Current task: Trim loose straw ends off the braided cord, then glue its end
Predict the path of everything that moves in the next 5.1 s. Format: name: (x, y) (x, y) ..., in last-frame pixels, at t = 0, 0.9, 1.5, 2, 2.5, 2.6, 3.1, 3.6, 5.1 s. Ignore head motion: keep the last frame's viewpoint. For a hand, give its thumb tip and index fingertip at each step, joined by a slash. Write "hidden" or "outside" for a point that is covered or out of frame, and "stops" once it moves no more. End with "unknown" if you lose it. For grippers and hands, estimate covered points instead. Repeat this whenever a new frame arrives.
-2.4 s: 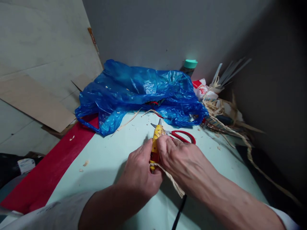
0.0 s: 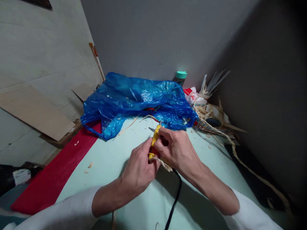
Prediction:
yellow hot glue gun: (154, 142) (156, 142) (159, 145) (151, 142) (155, 140) (156, 142) (160, 143) (161, 144) (155, 147)
braided straw cord: (158, 160) (155, 161) (148, 154) (140, 139) (136, 153) (134, 163) (146, 145) (148, 150) (135, 162)
left hand: (155, 156)/(159, 144) (160, 156)/(162, 147) (159, 149)/(159, 145) (153, 139)/(151, 142) (153, 138)/(151, 139) (154, 139)/(154, 141) (156, 145)/(157, 135) (157, 150)/(160, 139) (157, 139)/(158, 140)
right hand: (159, 141)/(161, 147) (163, 143)/(163, 143) (168, 135)/(170, 140) (155, 136)/(150, 138) (140, 168)/(135, 169) (166, 137)/(166, 145) (172, 129)/(175, 132) (176, 132)/(179, 137) outside

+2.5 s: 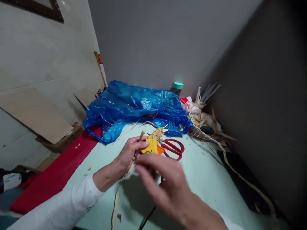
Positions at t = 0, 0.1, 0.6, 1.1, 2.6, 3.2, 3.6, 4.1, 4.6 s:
yellow hot glue gun: (153, 145) (154, 147) (157, 147) (158, 148) (153, 151) (156, 155) (157, 160) (158, 162) (156, 159)
braided straw cord: (135, 157) (133, 166) (144, 149) (146, 154) (134, 164) (140, 163) (146, 154) (146, 152) (150, 146)
left hand: (151, 143)/(149, 144) (152, 144)/(152, 145) (153, 149)/(155, 141) (155, 154)/(157, 143) (154, 143)/(155, 145) (155, 146)/(157, 145) (157, 153)/(161, 152) (160, 152)/(159, 157) (158, 149)/(162, 148)
right hand: (139, 168)/(135, 170) (163, 142)/(163, 149) (168, 135)/(171, 138) (172, 137)/(174, 143) outside (165, 146)/(164, 149) (172, 155)/(165, 156) (176, 147)/(174, 152) (169, 144)/(166, 150)

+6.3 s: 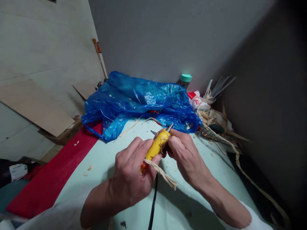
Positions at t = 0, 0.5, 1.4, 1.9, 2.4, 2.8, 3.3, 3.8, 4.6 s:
yellow hot glue gun: (156, 149) (147, 137) (165, 149) (160, 147) (157, 146) (162, 148) (157, 141) (159, 143) (164, 145)
braided straw cord: (153, 165) (141, 145) (166, 172) (161, 167) (157, 161) (162, 167) (157, 154) (158, 158) (164, 166)
left hand: (158, 155)/(158, 147) (144, 143)/(146, 134) (161, 156)/(161, 145) (157, 154)/(162, 146) (155, 151)/(158, 140) (161, 155)/(165, 143) (153, 148)/(158, 138) (156, 149)/(162, 138) (161, 153)/(168, 142)
right hand: (166, 137)/(169, 154) (175, 134)/(165, 151) (172, 142)/(174, 157) (170, 135)/(171, 154) (170, 135)/(165, 149) (172, 138)/(173, 154) (171, 135)/(164, 139) (172, 135)/(166, 137) (174, 139)/(170, 147)

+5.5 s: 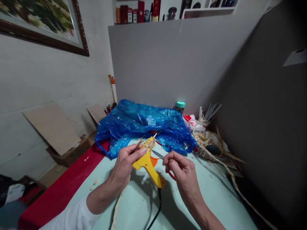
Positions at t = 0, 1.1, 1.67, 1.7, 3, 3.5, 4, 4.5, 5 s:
yellow hot glue gun: (145, 159) (144, 160) (154, 171) (154, 171) (152, 168) (153, 171) (155, 172) (154, 176) (156, 177)
braided straw cord: (127, 179) (120, 193) (142, 164) (142, 164) (146, 165) (146, 159) (149, 163) (147, 165) (148, 166)
left hand: (148, 149)/(149, 149) (145, 148)/(147, 150) (154, 163)/(158, 161) (155, 163)/(158, 162) (153, 167)/(155, 173) (153, 162)/(156, 164) (153, 167)/(155, 174) (152, 167)/(151, 178) (156, 167)/(157, 174)
right hand: (169, 160)/(165, 167) (161, 160)/(160, 160) (158, 161)/(163, 162) (158, 161)/(163, 162) (157, 164)/(156, 167) (160, 161)/(160, 159) (160, 164)/(157, 169) (157, 163)/(157, 169) (158, 164)/(157, 165)

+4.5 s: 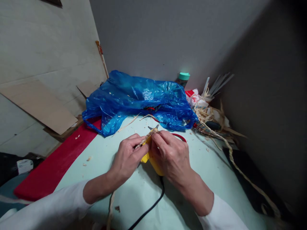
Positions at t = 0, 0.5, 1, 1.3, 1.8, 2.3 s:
left hand: (147, 144)/(146, 154) (151, 143)/(153, 150) (147, 144)/(147, 154) (147, 144)/(147, 154) (149, 142)/(150, 150) (149, 142)/(150, 147)
right hand: (153, 140)/(153, 145) (154, 141)/(153, 142) (152, 142)/(153, 148) (150, 141)/(152, 148) (155, 140)/(153, 148) (171, 132)/(172, 133)

